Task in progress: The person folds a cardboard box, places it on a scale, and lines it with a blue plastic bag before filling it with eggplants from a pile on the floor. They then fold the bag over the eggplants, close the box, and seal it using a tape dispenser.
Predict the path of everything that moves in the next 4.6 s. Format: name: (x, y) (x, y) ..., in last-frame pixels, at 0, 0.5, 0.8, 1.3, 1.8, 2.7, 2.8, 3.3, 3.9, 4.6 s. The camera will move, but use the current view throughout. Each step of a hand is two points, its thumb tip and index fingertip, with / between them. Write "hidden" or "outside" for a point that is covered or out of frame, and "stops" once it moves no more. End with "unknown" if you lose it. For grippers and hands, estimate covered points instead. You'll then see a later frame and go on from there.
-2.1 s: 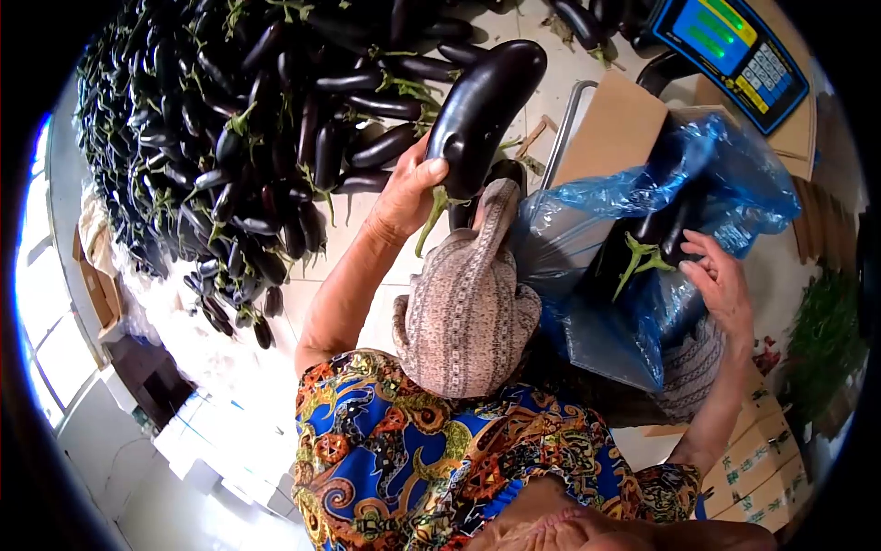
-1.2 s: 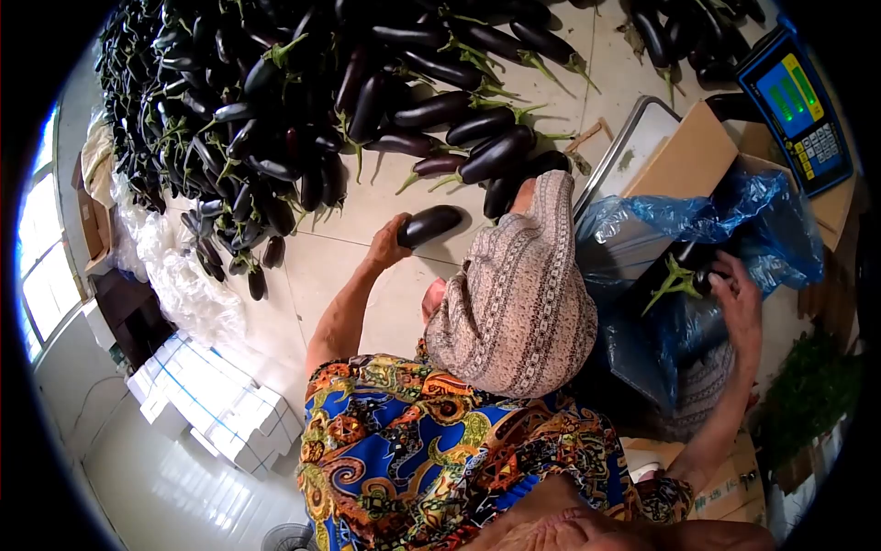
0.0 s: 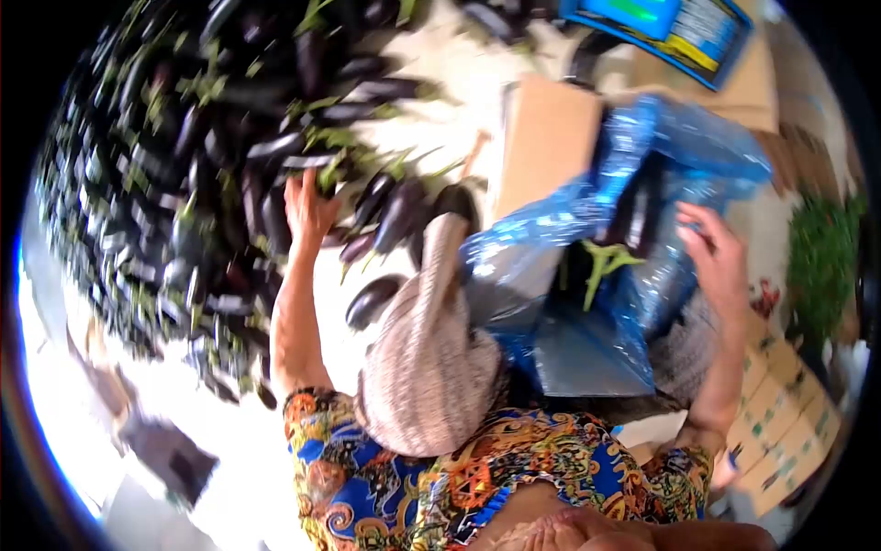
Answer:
long-stemmed purple eggplant: (308, 163) (282, 206) (408, 205) (578, 262) (590, 276) (597, 270) (589, 280) (624, 280) (631, 278) (624, 253)
left hand: (332, 198)/(315, 166) (290, 201)/(256, 192) (415, 232)/(391, 206) (564, 327)/(616, 250) (584, 288)/(616, 281) (589, 259)/(615, 276) (587, 259)/(613, 282) (623, 293)/(649, 289) (625, 265)/(650, 237) (641, 177)/(622, 165)
right hand: (683, 230)/(682, 203) (666, 217)/(664, 195) (673, 217)/(674, 198) (665, 234)/(675, 212) (651, 225)/(658, 201) (668, 235)/(674, 207) (668, 219)/(668, 208) (673, 225)/(679, 207) (682, 230)/(686, 211) (639, 248)/(638, 238)

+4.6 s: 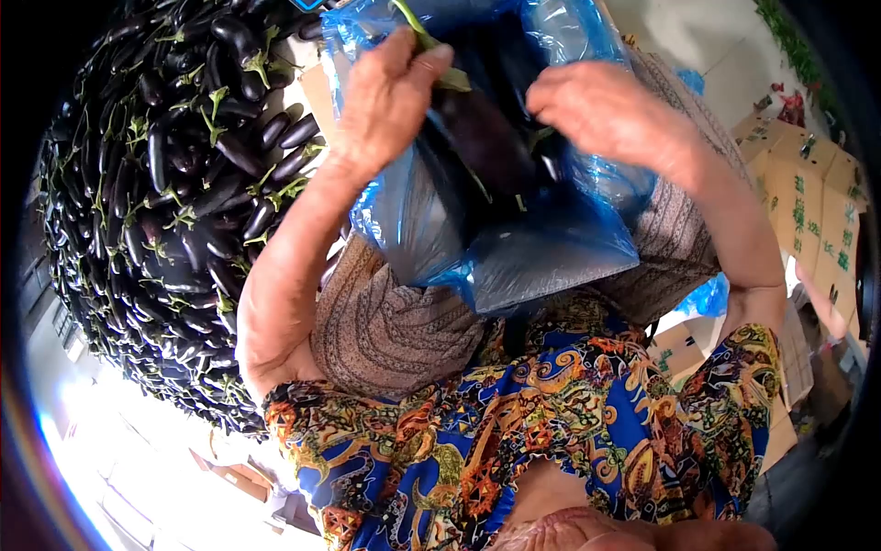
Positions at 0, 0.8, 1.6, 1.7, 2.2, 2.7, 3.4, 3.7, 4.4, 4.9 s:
long-stemmed purple eggplant: (485, 141) (467, 169) (458, 176) (458, 176) (458, 176) hidden hidden hidden hidden hidden
blue plastic liner bag: (502, 158) (502, 158) (502, 158) (487, 133) (498, 147) (484, 144) (479, 155) (491, 158) (470, 135) (467, 137)
left hand: (446, 52)/(431, 57) (468, 105)/(439, 92) (366, 47)/outside (371, 45)/(334, 4) (404, 209)/(407, 202) (412, 199)/(412, 187) (427, 240)/(434, 240) (396, 194)/(410, 187) (444, 205)/(451, 198) (435, 162)/(479, 144)
right hand: (550, 118)/(545, 108) (517, 178)/(515, 159) (526, 15)/outside outside (590, 176)/(592, 180) (567, 168)/(577, 163) (586, 175)/(581, 178) (635, 117)/(609, 100) (539, 213)/(508, 141) (512, 232)/(488, 229)

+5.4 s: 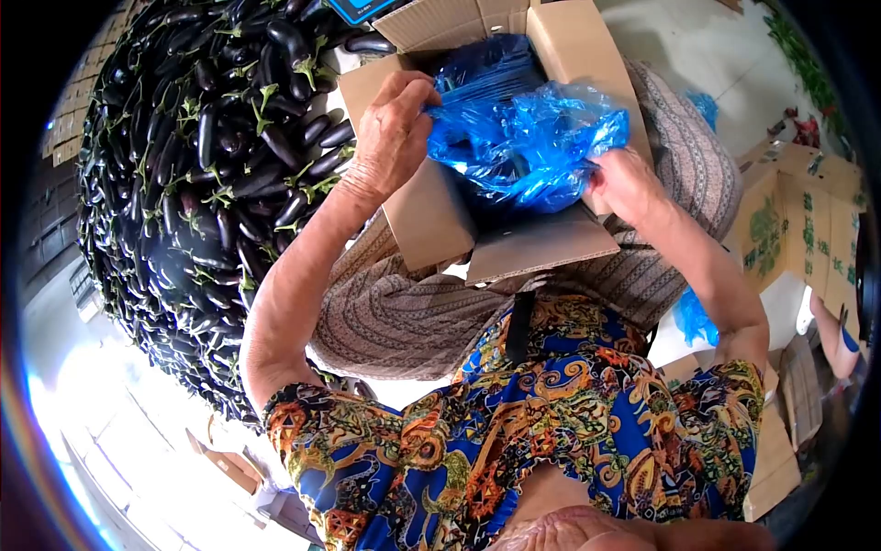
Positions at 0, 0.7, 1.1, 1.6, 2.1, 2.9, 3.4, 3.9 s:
blue plastic liner bag: (516, 135) (495, 133) (497, 126) (495, 117) (531, 118) (512, 130) (499, 121) (515, 123)
cardboard box: (496, 141) (496, 141) (496, 141) (496, 141) (496, 141) (496, 141) (496, 141) (513, 119)
left hand: (420, 113)/(433, 96) (417, 150)/(425, 138) (484, 194)/(494, 181) (556, 143)/(554, 115) (530, 134)/(553, 114) (470, 154)/(478, 145) (458, 129)/(458, 127) (435, 40)/outside
right hand: (580, 140)/(565, 143) (556, 134)/(564, 133) (516, 94)/(527, 92) (480, 127)/(468, 126) (475, 161)/(456, 151) (474, 91)/(473, 84) (492, 126)/(476, 109) (475, 115)/(467, 110)

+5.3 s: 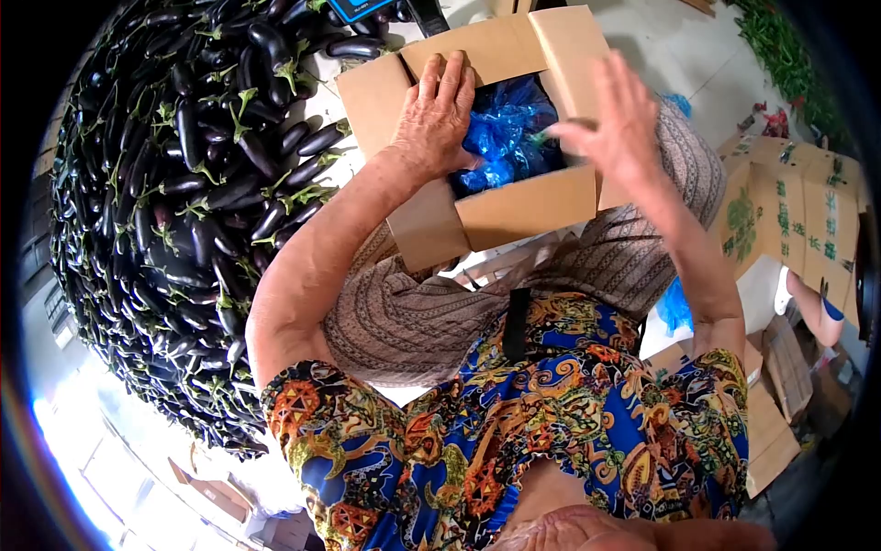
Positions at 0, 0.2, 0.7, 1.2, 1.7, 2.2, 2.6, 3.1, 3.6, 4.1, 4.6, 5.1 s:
cardboard box: (496, 141) (502, 141) (498, 142) (498, 140) (484, 142) (473, 142) (502, 140) (499, 139) (480, 113) (475, 108) (481, 108) (492, 102)
left hand: (472, 160)/(472, 70) (473, 161)/(470, 70) (480, 166)/(472, 69) (481, 176)/(470, 71) (479, 174)/(469, 72) (401, 99)/(387, 90) (493, 100)/(432, 39) (499, 110)/(480, 51) (470, 70)/(435, 8) (452, 61)/(424, 5) (467, 52)/outside (476, 42)/(433, 3)
right hand: (556, 132)/(596, 61) (593, 138)/(630, 86) (564, 184)/(559, 90) (571, 114)/(579, 75) (507, 170)/(491, 126) (500, 168)/(494, 143) (504, 171)/(500, 152) (516, 130)/(536, 77) (495, 92)/(524, 37) (504, 82)/(515, 34) (516, 77)/(518, 37) (626, 59)/(613, 31)

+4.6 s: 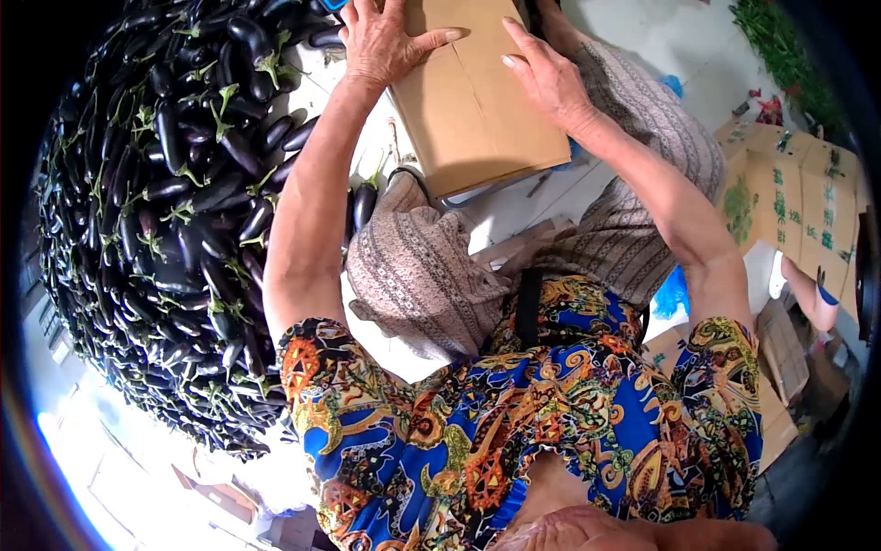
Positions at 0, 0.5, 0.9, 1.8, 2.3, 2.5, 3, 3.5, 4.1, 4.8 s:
cardboard box: (471, 94) (482, 87) (469, 89) (461, 93) (445, 109) (445, 109) (474, 111) (486, 100) stops
yellow tape dispenser: hidden hidden (640, 78) (640, 78) (626, 76) (632, 9) outside (360, 78) (309, 106) (363, 101)
crumpled blue plastic bag: (672, 85) (671, 95) (669, 103) (662, 237) (662, 237) (662, 237) hidden hidden hidden hidden
left hand: (455, 36)/outside (464, 26)/outside (446, 26)/outside (442, 40)/outside (427, 38)/outside (432, 46)/(385, 5) (439, 36)/outside (337, 57)/(366, 48) (362, 87)/(387, 95) (347, 130)/(361, 139)
right hand: (508, 60)/(510, 20) (623, 42)/(610, 13) (661, 110)/(656, 96) (656, 124)/(661, 116) (630, 94)/(635, 82) (646, 51)/(633, 32) (498, 83)/outside (487, 105)/(465, 40) (463, 113)/(431, 47) (516, 102)/(476, 39)

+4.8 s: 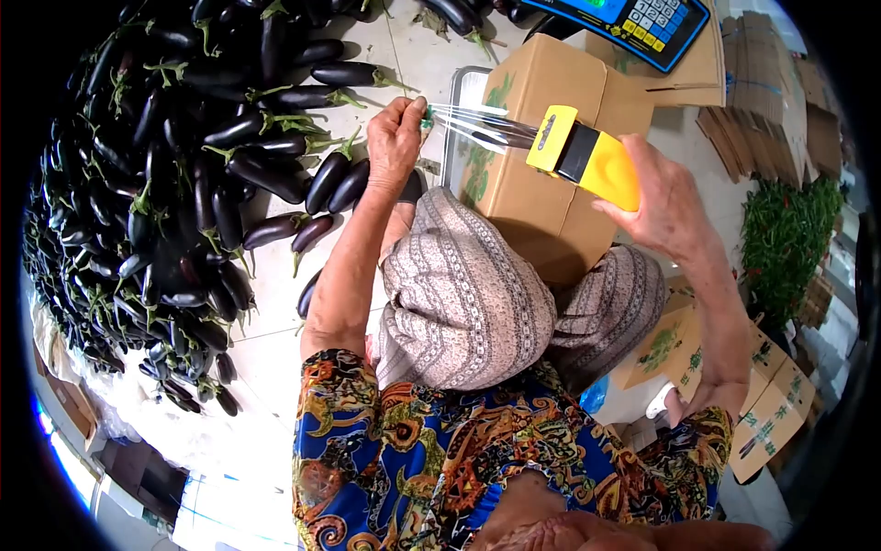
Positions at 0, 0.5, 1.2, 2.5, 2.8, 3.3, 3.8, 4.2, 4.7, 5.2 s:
cardboard box: (551, 165) (560, 167) (558, 168) (573, 171) (564, 166) (543, 187) (548, 188) (549, 186) (556, 184) (546, 174)
yellow tape dispenser: (581, 156) (567, 151) (647, 162) (672, 209) (656, 200) (650, 230) (589, 201) (643, 238) (621, 223) (654, 215)
left hand: (422, 104)/(424, 120) (482, 134)/(470, 131) (491, 96)/(490, 85) (597, 107)/(590, 58) (500, 88)/(512, 94) (463, 107)/(478, 120) (490, 111)/(470, 85) (486, 107)/(464, 86) (475, 108)/(488, 124) (465, 98)/(472, 109)
right hand: (606, 203)/(622, 143) (604, 202)/(618, 147) (611, 199)/(627, 153) (654, 234)/(669, 198) (633, 221)/(648, 192) (617, 236)/(640, 206) (568, 200)/(582, 171) (623, 248)/(645, 223) (596, 233)/(614, 209) (619, 223)/(636, 194)

